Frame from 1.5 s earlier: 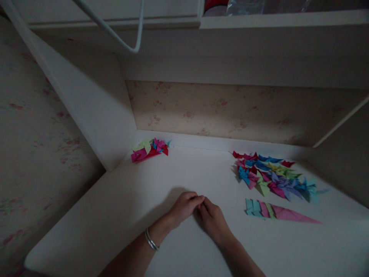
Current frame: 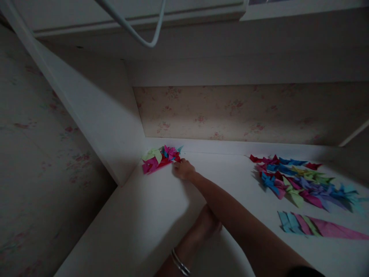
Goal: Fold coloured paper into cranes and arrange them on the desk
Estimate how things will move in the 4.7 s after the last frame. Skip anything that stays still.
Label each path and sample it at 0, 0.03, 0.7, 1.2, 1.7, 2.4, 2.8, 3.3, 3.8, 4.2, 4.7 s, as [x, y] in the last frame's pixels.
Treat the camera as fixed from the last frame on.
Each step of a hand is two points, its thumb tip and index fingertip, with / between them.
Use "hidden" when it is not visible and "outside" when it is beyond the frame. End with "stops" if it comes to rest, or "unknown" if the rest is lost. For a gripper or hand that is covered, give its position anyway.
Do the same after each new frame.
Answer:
red paper crane: [176, 157] [176, 157] [178, 156] [202, 172] [248, 208] [253, 217] [254, 218] stops
right hand: [176, 169]/[175, 165] [175, 168]/[175, 165] [182, 164]/[180, 165] [207, 174]/[205, 173] [239, 209]/[237, 207] [238, 207]/[230, 207] stops

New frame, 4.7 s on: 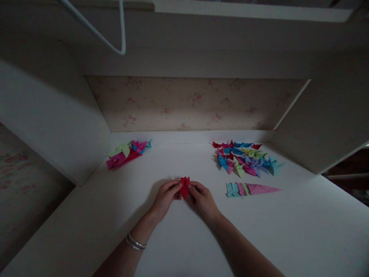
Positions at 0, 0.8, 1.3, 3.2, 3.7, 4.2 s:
red paper crane: [184, 187] [185, 188] [197, 183] hidden [284, 167] [284, 167]
left hand: [182, 184]/[184, 184] [183, 185]/[185, 185] [183, 184]/[184, 180] [188, 187]/[188, 191] [190, 188]/[190, 191] [186, 188]/[188, 190]
right hand: [189, 185]/[185, 186] [189, 185]/[185, 188] [202, 179]/[199, 183] unknown

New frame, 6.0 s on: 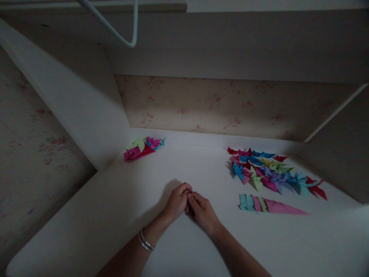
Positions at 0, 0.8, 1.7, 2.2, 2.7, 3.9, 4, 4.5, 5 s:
magenta paper crane: [152, 142] [152, 142] [152, 142] [152, 142] [152, 142] [156, 142] [156, 142] [188, 181] [191, 193]
left hand: [189, 191]/[192, 194] [189, 194]/[194, 196] [190, 194]/[194, 197] [190, 194]/[194, 196] [163, 154]/[165, 152] unknown
right hand: [189, 194]/[187, 207] [189, 194]/[187, 207] [189, 194]/[188, 208] [189, 194]/[188, 208] [187, 191]/[186, 205] [187, 191]/[186, 204] [187, 191]/[186, 204] [200, 184]/[196, 177] [195, 185]/[190, 188]

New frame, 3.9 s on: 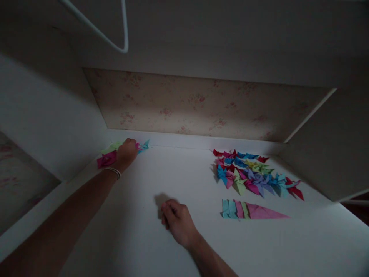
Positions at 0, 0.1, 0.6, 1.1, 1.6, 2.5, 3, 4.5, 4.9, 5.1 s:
magenta paper crane: [135, 146] [135, 146] [165, 192] [168, 205] [168, 206] [168, 203] [171, 193] [166, 205] [171, 200] [171, 200]
right hand: [164, 203]/[162, 218] [163, 203]/[162, 217] [178, 194]/[175, 185] [172, 196]/[166, 199] [172, 197]/[165, 199] [174, 197]/[168, 199] [177, 195]/[173, 196] [172, 201]/[169, 201] [176, 197]/[173, 200] [176, 197]/[173, 200]

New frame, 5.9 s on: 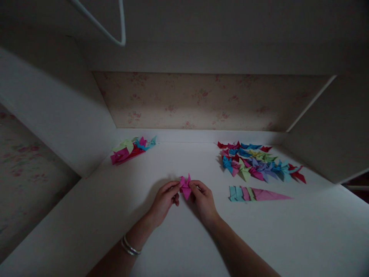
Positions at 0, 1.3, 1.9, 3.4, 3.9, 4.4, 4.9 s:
magenta paper crane: [186, 187] [186, 186] [186, 186] [228, 175] stops
left hand: [182, 186]/[183, 184] [182, 187]/[184, 185] [182, 187]/[183, 185] [225, 173]/[226, 175] [227, 175]/[228, 177] [214, 174]/[216, 175] [182, 186]/[185, 188]
right hand: [190, 183]/[187, 187] [191, 182]/[188, 186] [191, 182]/[188, 187] [181, 202]/[178, 206] [181, 202]/[174, 202] [179, 200]/[176, 205] [180, 196]/[176, 204]

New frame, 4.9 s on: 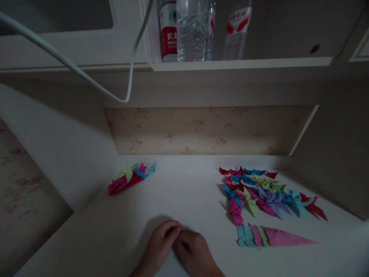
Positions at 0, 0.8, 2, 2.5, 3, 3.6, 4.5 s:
light teal paper crane: [152, 168] [152, 168] [152, 168] [154, 168] [155, 168] [180, 210] [184, 220]
left hand: [180, 226]/[183, 228] [180, 228]/[184, 234] [170, 200]/[173, 200] unknown
right hand: [177, 240]/[173, 252] [178, 239]/[176, 252] [177, 239]/[179, 256] [178, 233]/[179, 249] [180, 229]/[181, 246] [195, 215]/[189, 210] [189, 223]/[184, 223]

